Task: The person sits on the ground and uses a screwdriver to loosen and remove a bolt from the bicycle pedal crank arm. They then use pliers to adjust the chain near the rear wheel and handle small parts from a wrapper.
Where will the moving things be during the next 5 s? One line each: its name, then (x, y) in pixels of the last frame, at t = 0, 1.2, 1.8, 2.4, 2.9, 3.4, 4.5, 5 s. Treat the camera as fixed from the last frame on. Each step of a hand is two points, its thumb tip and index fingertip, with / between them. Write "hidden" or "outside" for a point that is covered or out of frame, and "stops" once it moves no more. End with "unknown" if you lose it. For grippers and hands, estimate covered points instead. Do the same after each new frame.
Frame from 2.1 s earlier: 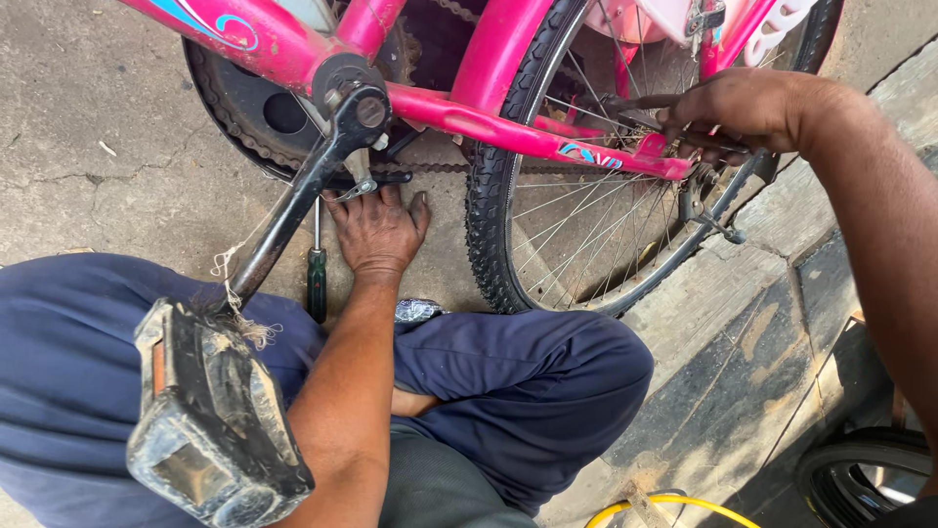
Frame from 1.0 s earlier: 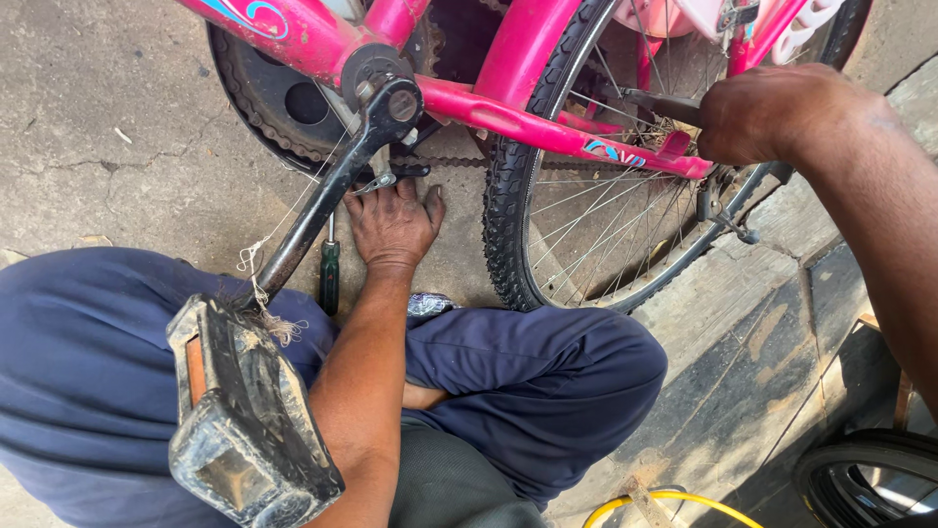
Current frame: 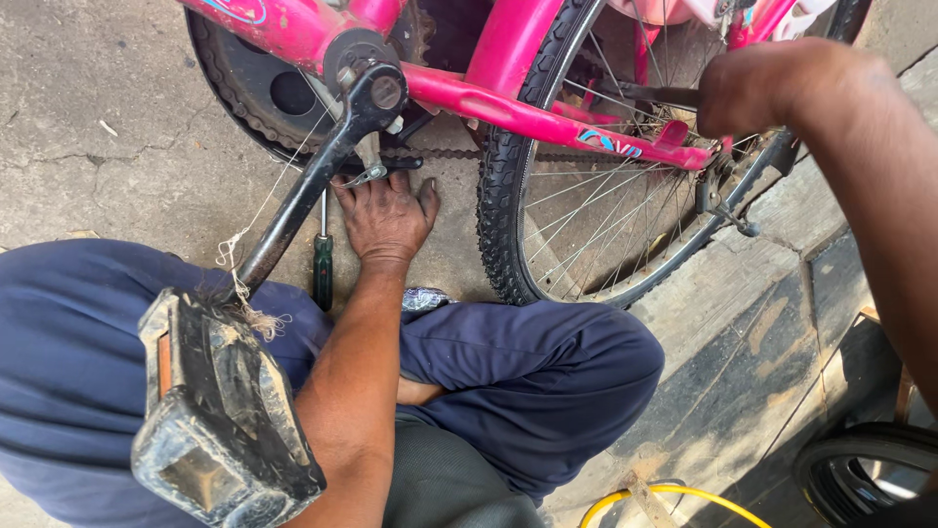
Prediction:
metal pliers: (680, 97) (684, 92) (714, 88) (685, 101) (681, 102) (677, 103) hidden hidden
left hand: (430, 181)/(394, 158) (433, 185)/(402, 177) (429, 186)/(399, 173) (430, 185)/(398, 167) (430, 184)/(397, 165) (429, 183)/(398, 175) (434, 172)/(403, 139) (443, 146)/(404, 91)
right hand: (721, 121)/(725, 113) (718, 116)/(734, 117) (781, 121)/(786, 111) (713, 125)/(720, 126) (703, 126)/(708, 131) (713, 127)/(701, 133) (668, 55)/(677, 58) unknown

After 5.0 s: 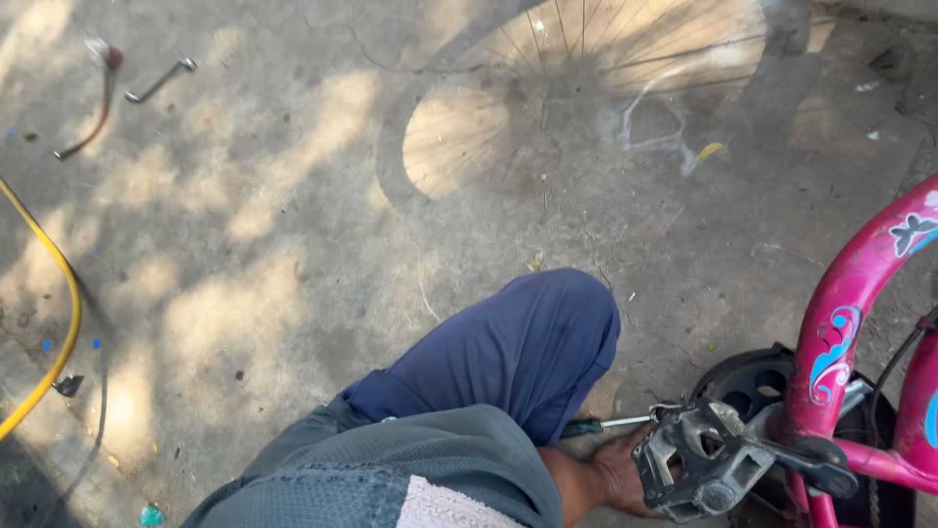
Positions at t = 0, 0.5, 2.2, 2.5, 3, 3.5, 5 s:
metal pliers: hidden hidden outside outside outside (675, 526) (638, 512)
left hand: (674, 516)/(699, 467) (676, 517)/(697, 463) (811, 360)/(796, 347) (809, 362)/(785, 348) (819, 367)/(800, 350) (811, 370)/(795, 356) (653, 436)/(650, 420)

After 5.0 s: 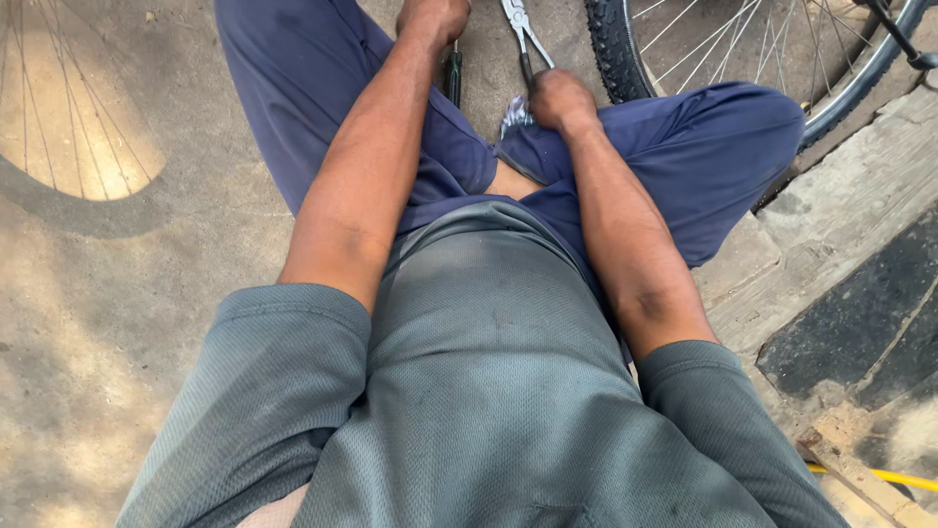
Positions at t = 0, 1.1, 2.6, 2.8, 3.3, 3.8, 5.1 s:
metal pliers: (523, 35) outside stops
purple and white plastic packet: (516, 116) (512, 88) (500, 94) (497, 86) (504, 89) (519, 52) (602, 83)
left hand: outside/(456, 1) (481, 76)/(488, 69) (490, 64)/(491, 64) (486, 66)/(491, 60) (492, 66)/(496, 61) (540, 54)/(517, 44) (572, 108)/(614, 53)
right hand: (537, 97)/(533, 90) (542, 91)/(533, 70) (516, 70)/(521, 57) (514, 70)/(514, 59) (523, 56)/(531, 48) (550, 11)/(537, 15) (663, 4)/outside

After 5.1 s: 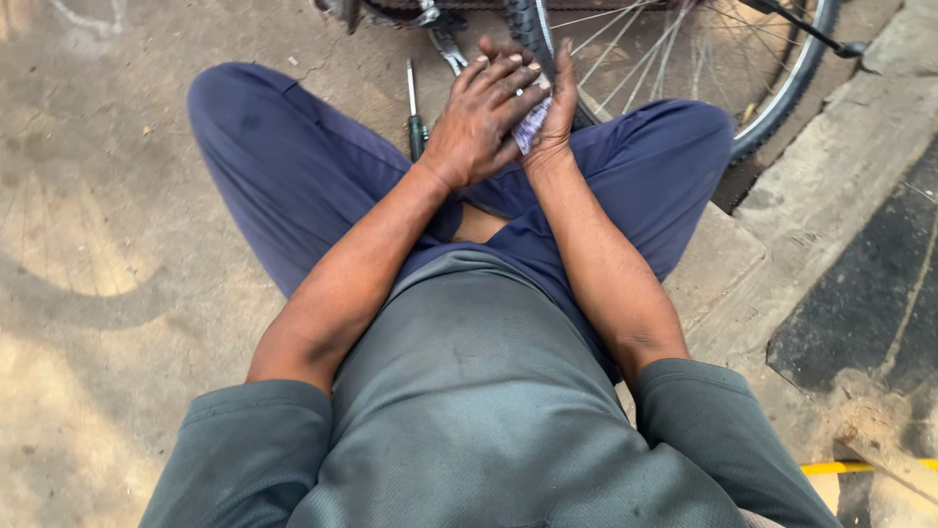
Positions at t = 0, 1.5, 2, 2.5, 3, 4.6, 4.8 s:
purple and white plastic packet: (531, 117) (464, 84) (460, 83) (440, 85) (454, 81) (411, 79) (386, 73)
small cluster of silver bolts: hidden hidden hidden (479, 74) hidden (460, 120) (460, 120)
left hand: (517, 143)/(542, 90) (444, 81)/(448, 49) (449, 87)/(448, 39) (417, 78)/(418, 53) (433, 68)/(452, 56) (381, 63)/(395, 48) (355, 57)/(363, 42)
right hand: (573, 43)/(505, 49) (482, 108)/(483, 85) (480, 110)/(479, 89) (478, 88)/(485, 77) (479, 113)/(476, 98) (511, 54)/(491, 50) (504, 60)/(492, 40)

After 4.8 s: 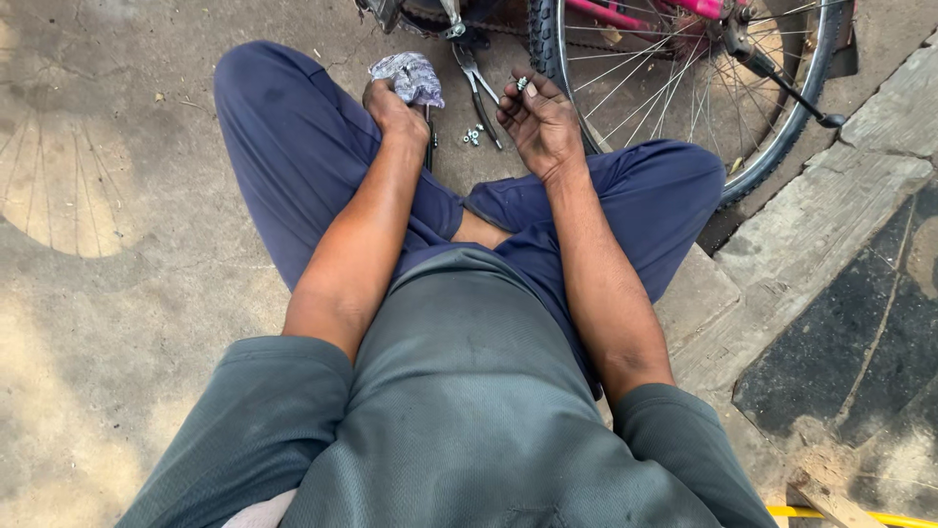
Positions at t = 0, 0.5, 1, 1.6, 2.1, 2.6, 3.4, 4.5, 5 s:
purple and white plastic packet: (409, 79) (402, 78) (411, 92) (444, 125) (440, 99) (444, 84) (415, 68) (397, 82) (375, 83)
handful of small nuts and bolts: (522, 85) (524, 93) (513, 115) hidden hidden hidden hidden (449, 96) (464, 82)
left hand: (382, 59)/(392, 46) (376, 57)/(377, 50) (388, 56)/(392, 47) (432, 81)/(442, 64) (448, 72)/(452, 35) (437, 69)/(451, 45) (408, 49)/(414, 28) (374, 61)/(371, 56) (446, 49)/(440, 43)
right hand: (525, 83)/(516, 63) (526, 94)/(526, 82) (511, 108)/(508, 97) (465, 106)/(462, 94) (471, 96)/(476, 75) (510, 56)/(513, 43) (455, 63)/(460, 55) (437, 66)/(439, 74) (455, 61)/(448, 64)

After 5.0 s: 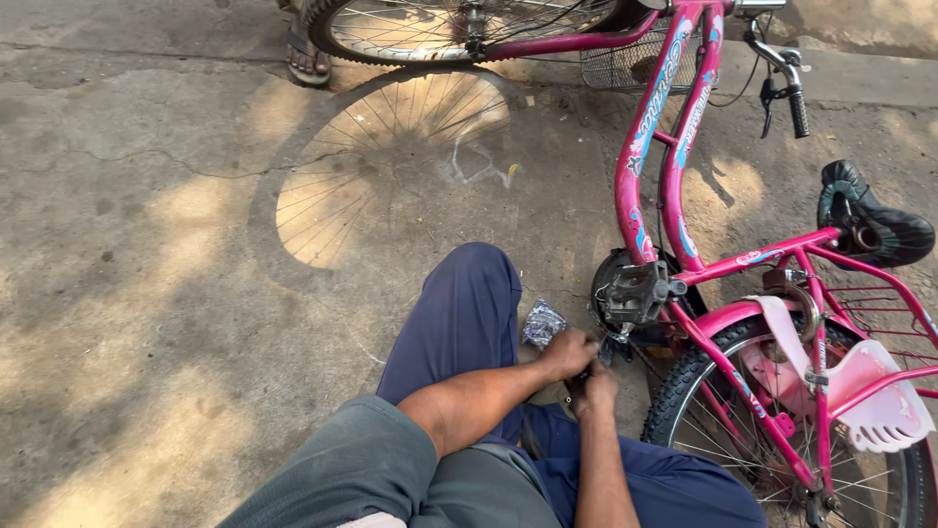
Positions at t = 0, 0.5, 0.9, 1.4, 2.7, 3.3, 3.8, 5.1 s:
handful of small nuts and bolts: (589, 370) (589, 373) (591, 374) (590, 375) (586, 367) (576, 355) (584, 363) hidden
left hand: (597, 345)/(594, 337) (605, 353)/(602, 353) (602, 348)/(598, 349) (603, 348)/(599, 349) (597, 333)/(598, 337) (589, 332)/(597, 340) (588, 339)/(601, 351) (552, 346)/(552, 363)
right hand: (594, 354)/(587, 351) (611, 355)/(596, 357) (599, 359)/(600, 356) (602, 357)/(598, 358) (604, 364)/(600, 363) (599, 371)/(599, 362) (603, 364)/(598, 364) (570, 373)/(573, 369)

